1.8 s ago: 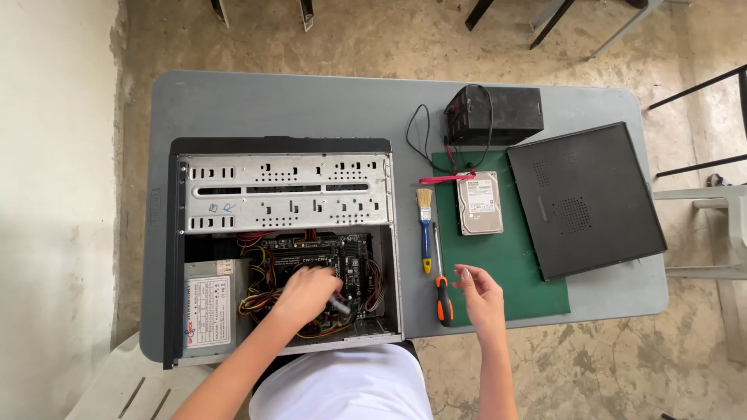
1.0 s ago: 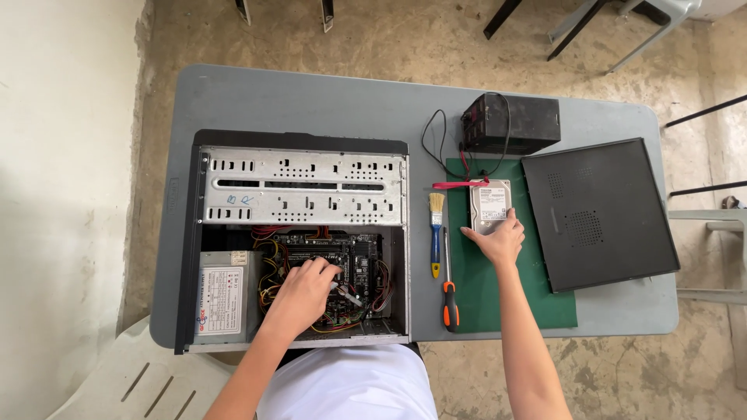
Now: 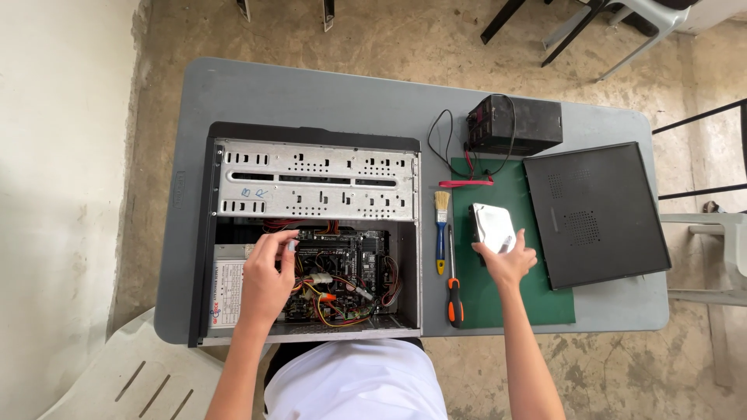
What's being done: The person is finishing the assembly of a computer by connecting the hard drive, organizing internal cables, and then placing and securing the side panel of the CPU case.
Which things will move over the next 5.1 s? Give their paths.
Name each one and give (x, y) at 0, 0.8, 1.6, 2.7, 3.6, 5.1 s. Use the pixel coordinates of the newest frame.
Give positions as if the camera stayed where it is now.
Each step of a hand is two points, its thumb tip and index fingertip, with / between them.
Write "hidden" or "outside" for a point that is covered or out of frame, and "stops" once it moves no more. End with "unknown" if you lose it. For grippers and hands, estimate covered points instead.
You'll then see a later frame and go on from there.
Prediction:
silver and black hard drive: (494, 229) (436, 301) (377, 299) (361, 280) (385, 255) (388, 248)
left hand: (289, 244)/(297, 235) (372, 273)/(395, 269) (342, 259)/(345, 249) (367, 286)/(367, 248) (397, 272)/(378, 244) (395, 232)/(392, 232)
right hand: (472, 246)/(522, 232) (457, 336)/(430, 279) (416, 273)/(347, 312) (378, 284)/(372, 270) (365, 293)/(371, 298) (373, 268)/(393, 253)

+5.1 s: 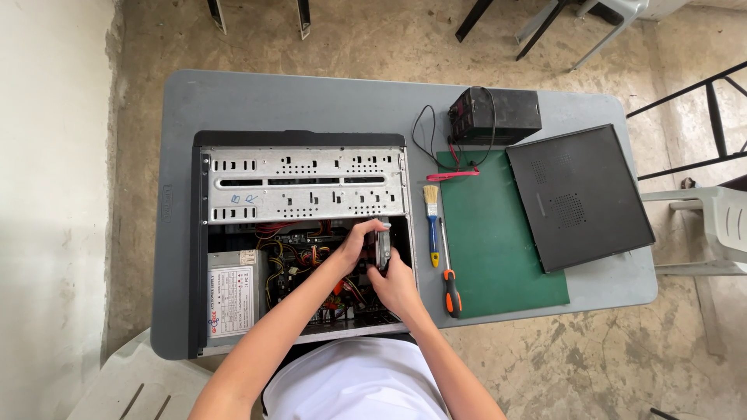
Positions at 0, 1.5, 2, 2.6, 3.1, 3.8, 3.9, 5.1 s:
silver and black hard drive: (382, 246) (383, 225) stops
orange and black screwdriver: (449, 278) (449, 278) (449, 278) (449, 278) (449, 278) (468, 277) (478, 275) (452, 178)
left hand: (387, 230)/(385, 231) (391, 219)/(374, 206) (391, 223)/(378, 208) (393, 225)/(376, 208) (385, 226)/(386, 217) (340, 283)/(344, 272) (318, 290)/(321, 279) (301, 291)/(305, 282)
right hand: (369, 267)/(387, 251) (379, 226)/(383, 233) (378, 229)/(381, 234) (367, 251)/(390, 242) (442, 267)/(439, 256) (467, 292)/(472, 296) (464, 281)/(477, 291) (454, 184)/(456, 178)

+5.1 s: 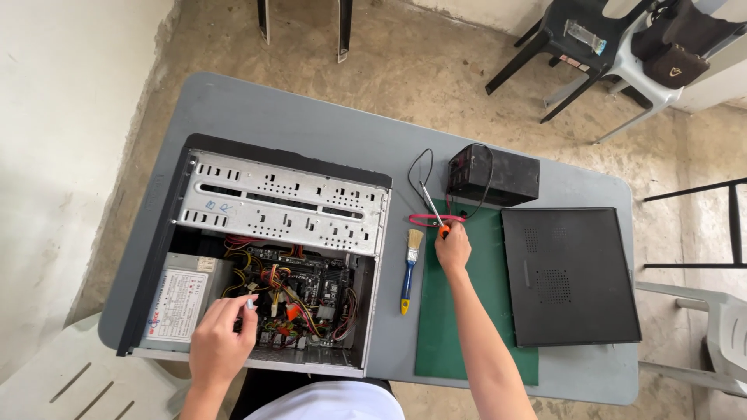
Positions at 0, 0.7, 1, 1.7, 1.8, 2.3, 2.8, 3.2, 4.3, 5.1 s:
orange and black screwdriver: (440, 225) (355, 370) (158, 418) outside outside outside hidden hidden hidden (134, 279)
small metal screw: hidden hidden (287, 346) (268, 289) (273, 288) (292, 290) (296, 297) (299, 301) (293, 312) (325, 261)
left hand: (247, 308)/(255, 299) (323, 336)/(330, 317) (277, 348)/(281, 345) (261, 293)/(271, 290) (266, 293)/(276, 289) (288, 297)/(292, 288) (290, 296)/(294, 290) (293, 301)/(297, 293) (301, 301)/(314, 302) (362, 282)/(336, 254)
right hand: (441, 231)/(445, 226) (383, 324)/(383, 336) (292, 342)/(291, 354) (336, 402)/(343, 378) (344, 402)/(367, 378) (399, 389)/(429, 352) (393, 384)/(424, 350) (389, 385)/(421, 346) (402, 373)/(431, 343) (414, 270)/(451, 258)

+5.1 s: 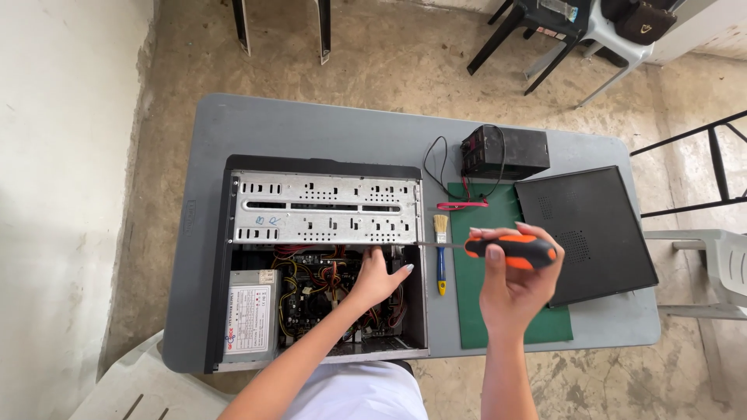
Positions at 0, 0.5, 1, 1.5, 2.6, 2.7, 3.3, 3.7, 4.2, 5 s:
orange and black screwdriver: (482, 247) (464, 212) (457, 206) (453, 204) (437, 204) (435, 208) (439, 209) (437, 199) (434, 201) (430, 201)
small metal screw: (396, 250) (410, 218) (408, 216) (406, 216) (395, 219) stops
left hand: (410, 268)/(377, 247) (412, 252)/(393, 242) (411, 254)/(393, 242) (408, 262)/(395, 249) (407, 258)/(394, 243) (406, 258)/(394, 244) (410, 254)/(393, 249) stops
right hand: (492, 243)/(521, 227) (469, 204)/(493, 186) (455, 201)/(479, 180) (450, 198)/(473, 177) (444, 191)/(446, 169) (436, 194)/(454, 182) (445, 182)/(475, 191) (426, 193)/(460, 187) (436, 177)/(458, 184) (423, 203)/(426, 186)

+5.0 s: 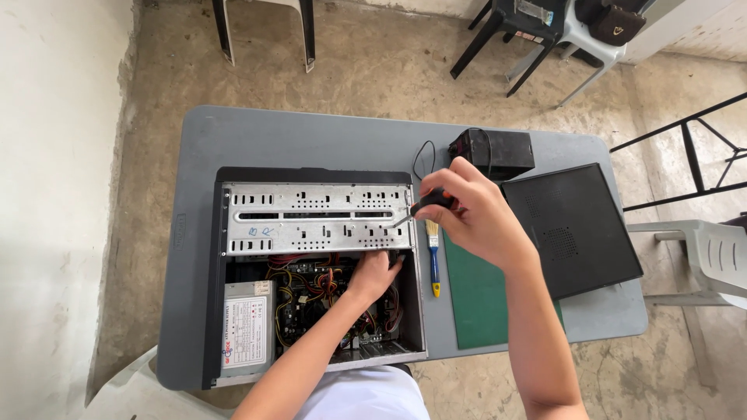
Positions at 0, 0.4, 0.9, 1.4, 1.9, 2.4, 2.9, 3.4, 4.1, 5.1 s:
orange and black screwdriver: (424, 204) (427, 204) (422, 194) (426, 204) (428, 209) (427, 211) (427, 211) (419, 216) (423, 209) (446, 219)
left hand: (404, 253)/(388, 252) (403, 257)/(386, 255) (403, 252)/(388, 255) (404, 258)/(388, 259) (402, 262)/(387, 260) (404, 256)/(388, 257) (403, 259)/(388, 260) (404, 258)/(389, 257) (404, 258)/(388, 263) (392, 278)/(377, 255)
right hand: (417, 206)/(419, 189) (441, 198)/(432, 184) (431, 183)/(443, 179) (428, 199)/(440, 186) (425, 176)/(461, 199) (409, 217)/(444, 211) (423, 217)/(426, 201) (425, 217)/(418, 212) (426, 198)/(423, 197) (459, 215)/(455, 200)

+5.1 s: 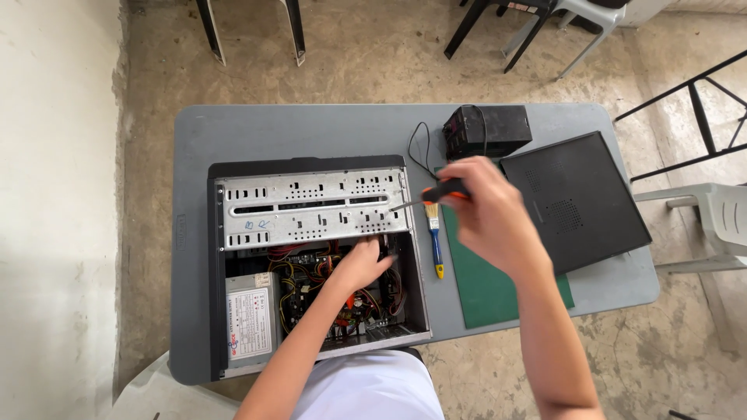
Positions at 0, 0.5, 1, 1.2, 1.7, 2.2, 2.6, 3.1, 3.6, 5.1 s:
orange and black screwdriver: (433, 196) (494, 243) (433, 258) (428, 263) stops
power cable bundle with orange tag: (350, 301) (355, 303) (338, 303) (334, 298) (324, 282) (334, 289) (348, 306) (353, 303) (356, 302) (365, 291)
left hand: (392, 263)/(376, 242) (349, 324)/(352, 309) (338, 291)/(335, 308) (331, 281)/(332, 298) (311, 261)/(320, 272) (320, 283)/(328, 288) (331, 314)/(343, 316) (345, 304)/(356, 293) (379, 253)/(364, 243) (401, 237)/(376, 230)
right hand: (448, 191)/(441, 176) (508, 263)/(518, 263) (431, 282)/(442, 279) (427, 294)/(437, 282) (463, 265)/(462, 267) (378, 265)/(376, 258) (370, 278)/(375, 269) (387, 276)/(384, 273) (387, 275)/(389, 281) (390, 254)/(390, 265)

